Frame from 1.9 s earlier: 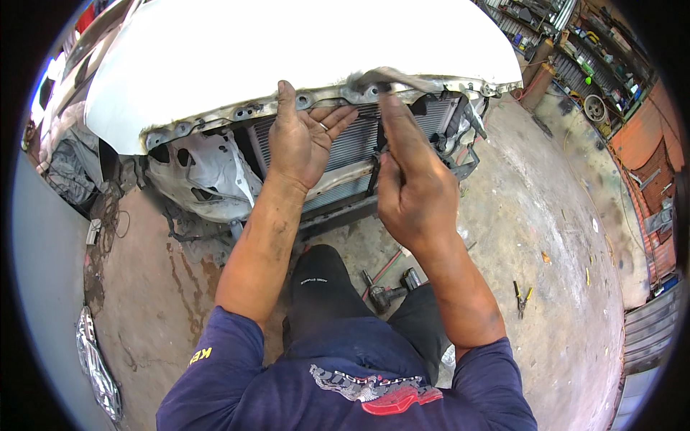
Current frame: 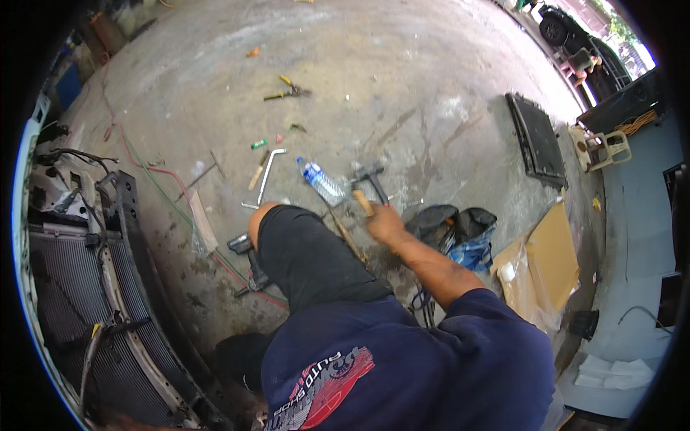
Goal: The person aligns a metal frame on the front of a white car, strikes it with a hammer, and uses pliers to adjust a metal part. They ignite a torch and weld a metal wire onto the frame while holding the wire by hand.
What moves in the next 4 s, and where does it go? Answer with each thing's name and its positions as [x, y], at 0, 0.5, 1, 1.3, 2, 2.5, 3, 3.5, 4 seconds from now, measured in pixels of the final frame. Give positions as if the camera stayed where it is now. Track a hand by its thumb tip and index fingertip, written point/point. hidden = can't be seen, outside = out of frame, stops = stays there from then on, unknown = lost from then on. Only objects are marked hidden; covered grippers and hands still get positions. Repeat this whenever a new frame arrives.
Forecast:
brass gas welding torch: [341, 227] [341, 227] [341, 227] [341, 227] hidden hidden [340, 146] [227, 270] [232, 233]
small wooden-handled hammer: [363, 203] [372, 232] [371, 254] [365, 233] [359, 215] stops
right hand: [367, 223]/[365, 211] [378, 261]/[379, 256] [385, 275]/[386, 273] [374, 255]/[380, 247] [365, 268]/[368, 263] [389, 243]/[393, 231] [342, 176]/[343, 152] [247, 281]/[249, 273] [272, 259]/[273, 247]

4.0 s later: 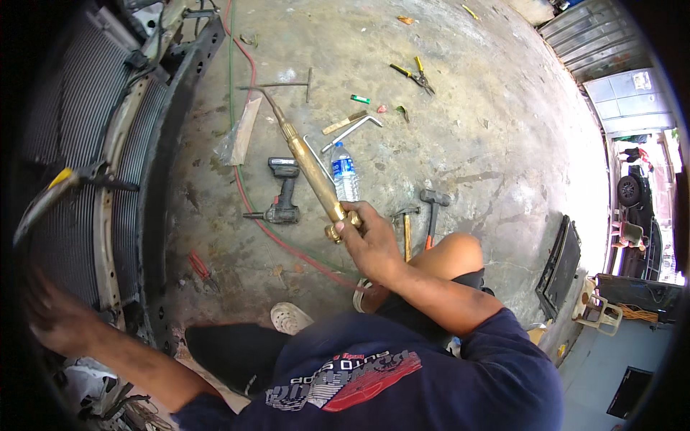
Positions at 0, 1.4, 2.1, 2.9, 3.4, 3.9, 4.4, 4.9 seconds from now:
brass gas welding torch: [307, 167] [293, 222] [300, 325] [232, 206] [206, 216] [258, 198] [285, 218] [266, 230]
green lighter: [360, 99] [360, 99] [349, 155] [287, 177] [262, 193] [260, 209] [258, 225] [266, 258]
coil of welding wire: hidden hidden hidden hidden hidden hidden [436, 139] [256, 211]
right hand: [336, 227]/[341, 213] [376, 116]/[379, 109] [353, 148]/[353, 141] [403, 215]/[405, 209] [388, 263]/[389, 262] [386, 237]/[388, 236] [426, 146]/[425, 142] [248, 212]/[234, 204]

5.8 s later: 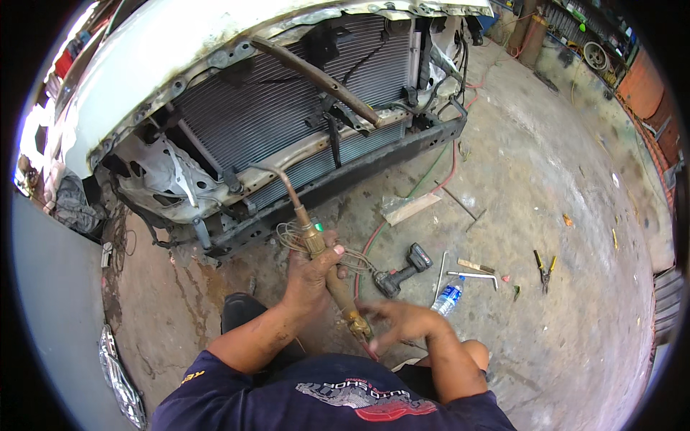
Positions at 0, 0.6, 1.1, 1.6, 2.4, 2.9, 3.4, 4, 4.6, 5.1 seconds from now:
brass gas welding torch: [318, 248] [314, 267] [305, 262] [294, 262] [353, 226] [347, 229] [333, 235] stops
green lighter: [319, 227] hidden hidden [293, 239] [253, 171] [240, 169] [244, 166] [249, 172] [256, 175] [241, 170]
coil of welding wire: [307, 242] [304, 260] [296, 256] [286, 253] [288, 197] [264, 228] [259, 240] [251, 221] [277, 222] [270, 207]
left hand: [337, 250]/[326, 237] [328, 269]/[324, 261] [316, 265]/[314, 255] [305, 257]/[298, 240] [274, 175]/[277, 151] [248, 176]/[250, 159] [249, 177]/[248, 159] [243, 173]/[246, 171] [254, 158]/[263, 146] [228, 155]/[245, 135]
right hand: [370, 328]/[362, 297] [346, 126]/[362, 119] [358, 128]/[362, 121] [339, 322]/[342, 297] [362, 336]/[365, 315] [356, 335]/[354, 315] [347, 335]/[347, 316] stops

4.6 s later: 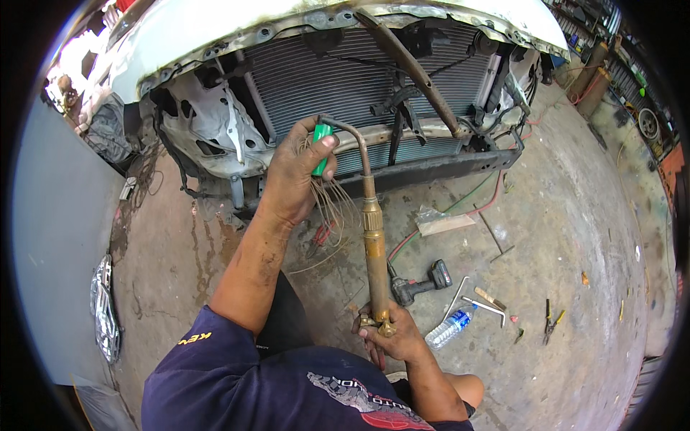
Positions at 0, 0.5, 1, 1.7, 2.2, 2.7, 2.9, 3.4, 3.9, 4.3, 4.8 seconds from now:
brass gas welding torch: [374, 232] [376, 233] [381, 232] [389, 233] [537, 232] [548, 230] [559, 226] [579, 241] [587, 203] [546, 211] [529, 195]
green lighter: [320, 145] [308, 136] [315, 150] [324, 184] [311, 173] [357, 308] stops
coil of welding wire: [327, 199] [323, 182] [326, 193] [319, 214] [319, 220] hidden hidden hidden [283, 83] [420, 181] [482, 208]
left hand: [323, 128]/[332, 120] [296, 118]/[317, 104] [308, 123]/[315, 105] [325, 153]/[330, 134] [327, 191]/[324, 172] [352, 298]/[346, 289] [336, 300]/[336, 302] [299, 296]/[312, 286] [297, 125]/[322, 107] [435, 212]/[438, 167] [498, 285]/[506, 174]
right hand: [359, 332]/[363, 312] [359, 332]/[365, 313] [360, 335]/[366, 313] [365, 345]/[368, 321] [423, 354]/[499, 299] [477, 307]/[495, 305] [481, 308]/[497, 306] [485, 335]/[495, 324] [461, 332]/[479, 324] [419, 335]/[450, 325] [405, 329]/[436, 325]

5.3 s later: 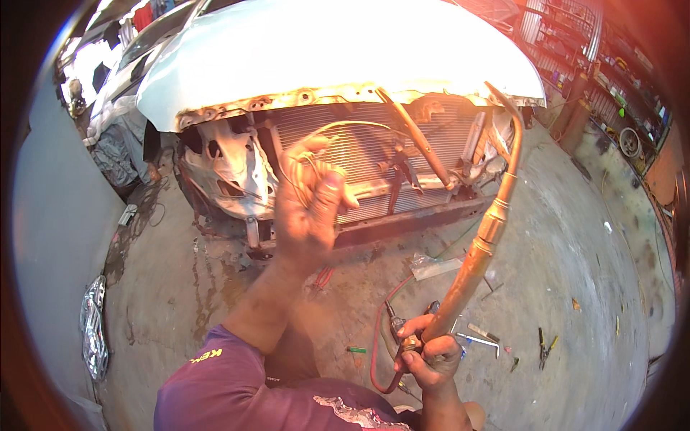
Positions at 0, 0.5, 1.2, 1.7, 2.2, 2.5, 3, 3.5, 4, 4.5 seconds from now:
brass gas welding torch: [485, 239] [453, 237] [489, 236] [437, 203] [432, 199] stops
coil of welding wire: [310, 172] [279, 142] [284, 139] [322, 137] stops
left hand: [335, 174]/[326, 143] [296, 126]/[288, 111] [277, 148]/[286, 143] [324, 138]/[331, 138] [323, 137]/[331, 136] stops
right hand: [402, 354]/[424, 355] [394, 350]/[411, 352] [418, 351]/[434, 354] [405, 319]/[413, 318] [398, 312]/[404, 311] stops

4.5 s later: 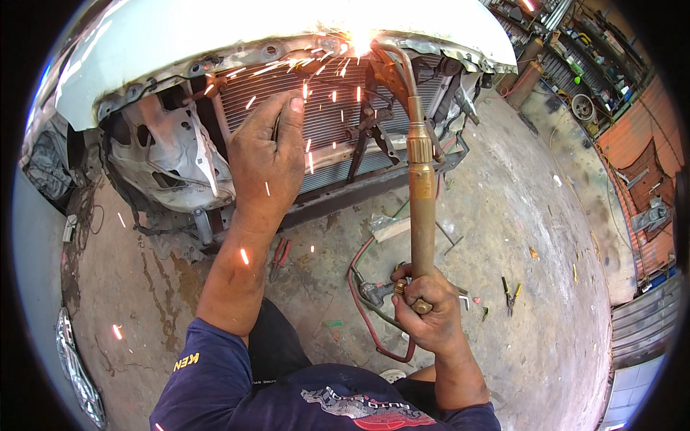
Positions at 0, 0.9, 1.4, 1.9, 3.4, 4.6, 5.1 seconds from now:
brass gas welding torch: [422, 172] [418, 171] [418, 173] [416, 172] [420, 168] [442, 175] [642, 165]
coil of welding wire: [286, 110] [293, 104] [294, 103] [295, 106] [320, 82] [347, 91] [353, 92]
left hand: [296, 100]/[300, 94] [301, 100]/[302, 92] [300, 99]/[301, 92] [303, 99]/[300, 90] [315, 111]/[311, 92] [356, 148]/[342, 99] [364, 156]/[348, 104]
right hand: [396, 298]/[411, 301] [397, 298]/[409, 298] [396, 297]/[411, 300] [394, 298]/[402, 293] [395, 294]/[405, 296] [425, 316]/[436, 313] [609, 371]/[630, 353]

